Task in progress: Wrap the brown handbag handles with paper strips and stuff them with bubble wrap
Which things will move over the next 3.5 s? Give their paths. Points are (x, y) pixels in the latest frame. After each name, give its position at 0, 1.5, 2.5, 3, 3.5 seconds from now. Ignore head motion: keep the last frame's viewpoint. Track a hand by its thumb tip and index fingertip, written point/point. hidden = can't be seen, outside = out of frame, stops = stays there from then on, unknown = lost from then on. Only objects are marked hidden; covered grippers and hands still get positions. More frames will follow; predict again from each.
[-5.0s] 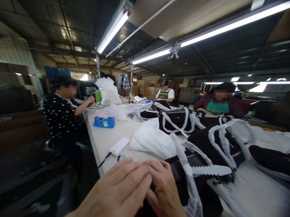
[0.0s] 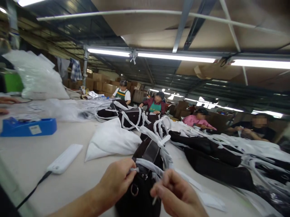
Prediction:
dark brown handbag with white-wrapped handles: (144, 178) (144, 168) (146, 180) (149, 170) (150, 177)
white paper strip: (134, 171) (125, 178) (126, 170) hidden hidden
left hand: (133, 172)/(135, 175) (128, 178)/(133, 179) (127, 177)/(128, 176) (132, 184)/(126, 186) (130, 184)/(131, 182)

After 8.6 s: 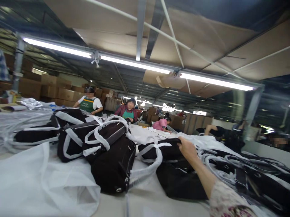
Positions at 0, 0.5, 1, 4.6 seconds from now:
dark brown handbag with thin loop strap: (163, 149) outside outside hidden
right hand: (179, 144)/(177, 142) outside unknown

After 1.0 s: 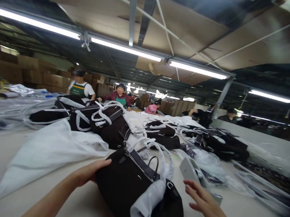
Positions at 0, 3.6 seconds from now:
dark brown handbag with thin loop strap: (135, 184) (134, 171)
left hand: (112, 160)/(115, 166) (106, 155)/(111, 142)

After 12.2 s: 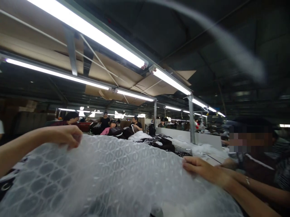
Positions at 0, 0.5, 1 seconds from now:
bubble wrap sheet: (120, 178) (110, 180) (128, 191)
right hand: (182, 164)/(191, 172) (169, 163)/(176, 170) (151, 168)/(156, 170)

